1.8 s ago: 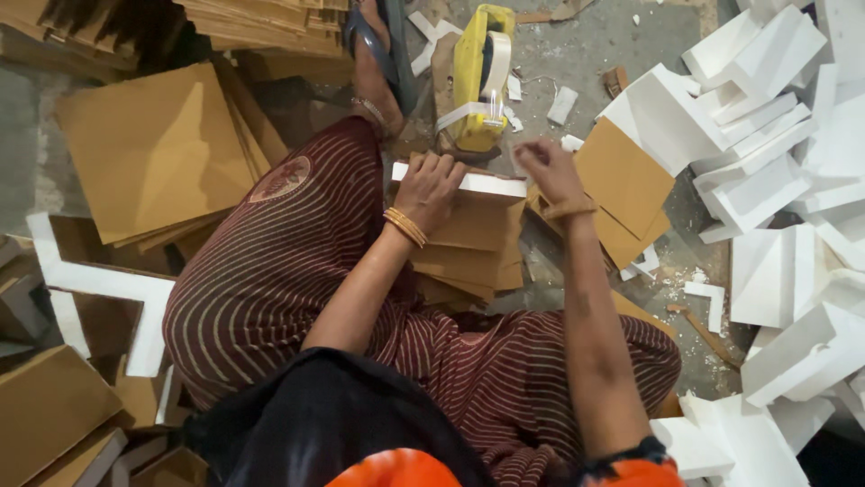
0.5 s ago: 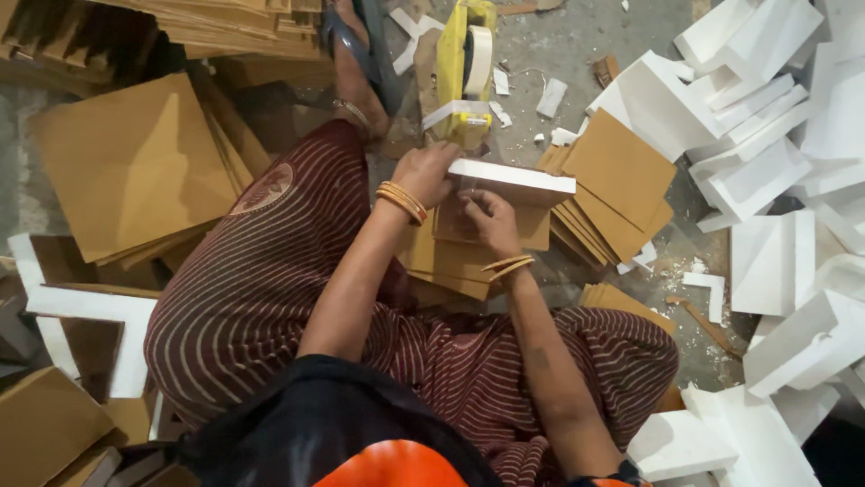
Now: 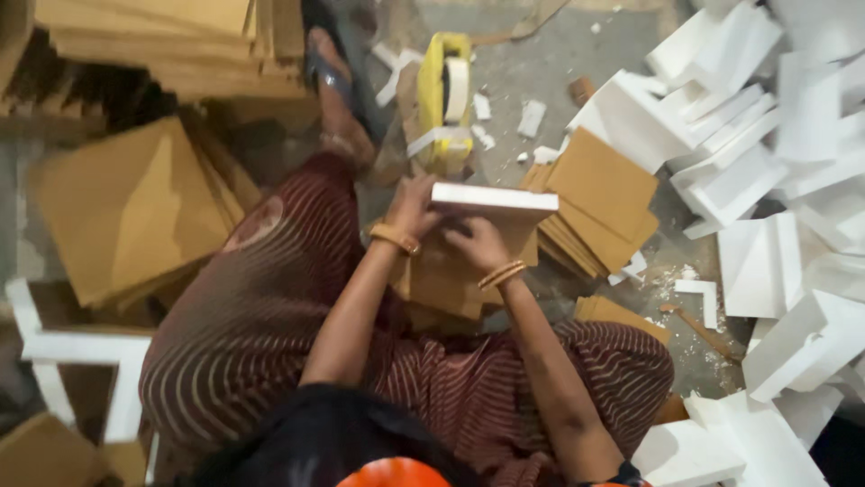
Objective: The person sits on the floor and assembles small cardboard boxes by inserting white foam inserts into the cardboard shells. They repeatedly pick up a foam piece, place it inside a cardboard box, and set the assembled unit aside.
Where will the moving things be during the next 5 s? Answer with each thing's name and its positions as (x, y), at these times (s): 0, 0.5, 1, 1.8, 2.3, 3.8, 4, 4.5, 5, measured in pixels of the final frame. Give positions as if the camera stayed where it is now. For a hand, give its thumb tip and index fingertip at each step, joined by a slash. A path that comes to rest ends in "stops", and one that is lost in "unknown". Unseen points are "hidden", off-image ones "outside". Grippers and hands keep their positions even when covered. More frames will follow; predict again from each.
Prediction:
white foam corner piece with cardboard lining: (493, 214) (491, 217) (487, 218) (488, 225) (484, 224) (434, 220) stops
left hand: (454, 209)/(444, 189) (434, 213)/(439, 177) (432, 213)/(437, 180) (431, 211)/(434, 201) (437, 221)/(437, 196) (438, 206)/(439, 195) stops
right hand: (447, 228)/(446, 220) (456, 163)/(460, 170) (458, 171)/(461, 173) (469, 193)/(472, 189) (471, 223)/(475, 191) (474, 156)/(473, 159) (480, 218)/(478, 217) (478, 217)/(484, 224) (492, 169)/(487, 172)

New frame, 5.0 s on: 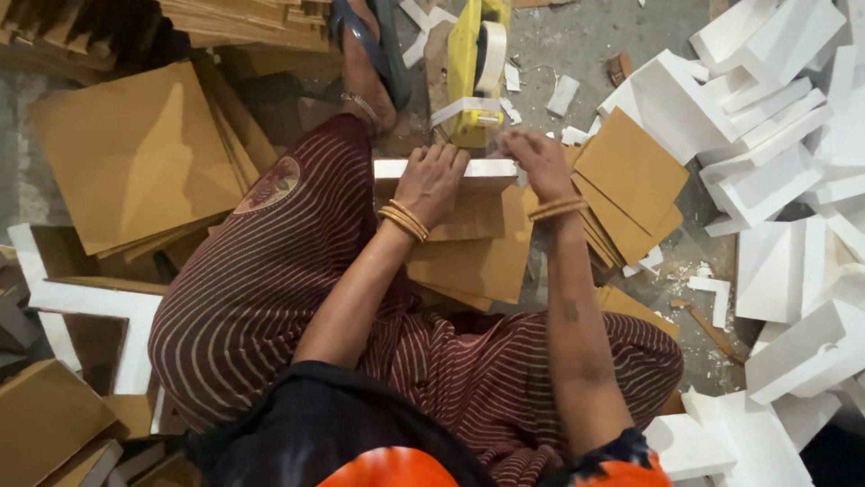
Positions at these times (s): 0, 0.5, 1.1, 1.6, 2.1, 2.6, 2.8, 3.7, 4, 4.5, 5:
white foam corner piece with cardboard lining: (451, 189) (454, 190) (478, 209) (496, 203) (516, 203) (519, 203) (517, 202) (520, 198) (519, 192) stops
left hand: (454, 180)/(462, 164) (460, 179)/(469, 162) (446, 184)/(461, 164) (436, 184)/(441, 166) (449, 177)/(453, 165) (478, 188)/(471, 168) (485, 194)/(469, 172) (463, 188)/(466, 165) (486, 184)/(465, 170) (472, 191)/(462, 166) (464, 199)/(459, 164)
right hand: (511, 143)/(504, 146) (495, 164)/(488, 160) (518, 213)/(521, 187) (515, 109)/(511, 103) (479, 200)/(476, 191) (473, 207)/(470, 202) (472, 209)/(468, 204) (482, 205)/(474, 201) (476, 199)/(468, 197) (487, 212)/(473, 206) (484, 138)/(494, 144)

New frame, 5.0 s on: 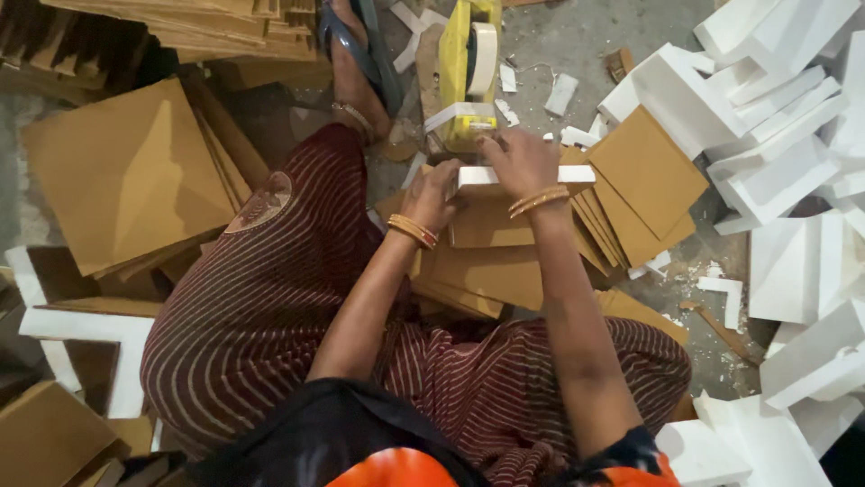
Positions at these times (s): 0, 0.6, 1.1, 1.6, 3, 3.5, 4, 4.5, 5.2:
left hand: (465, 205)/(458, 170) (451, 195)/(456, 172) (453, 199)/(458, 178) (488, 205)/(484, 147) (459, 230)/(457, 191) (353, 204)/(346, 174) (351, 239)/(341, 205) outside (494, 369)/(499, 336)
right hand: (482, 143)/(493, 149) (471, 160)/(473, 156) (506, 155)/(520, 145) (518, 214)/(514, 178) (311, 466)/(305, 401) outside outside (440, 368)/(453, 353) (465, 443)/(464, 408)

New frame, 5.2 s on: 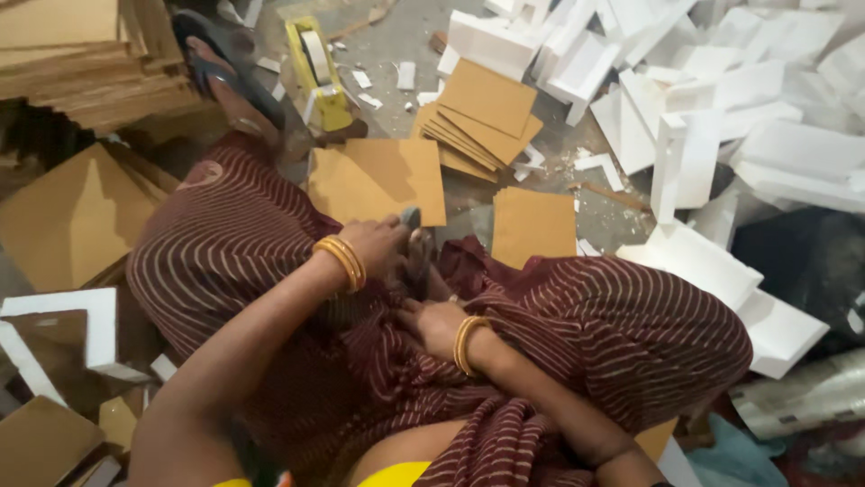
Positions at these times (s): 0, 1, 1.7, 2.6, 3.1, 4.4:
stack of small brown cardboard sheets: (478, 116) (478, 116) (478, 116) (473, 123) (468, 124) (458, 148)
left hand: (401, 261)/(398, 236) (423, 287)/(415, 257) (281, 206)/(283, 169) (269, 238)/(275, 198) (270, 244)/(270, 207) (229, 203)/(227, 175)
right hand: (403, 336)/(394, 310) (490, 300)/(489, 272) (534, 108)/(558, 114) (495, 137)/(514, 89) (489, 130)/(505, 82) (511, 252)/(519, 251)

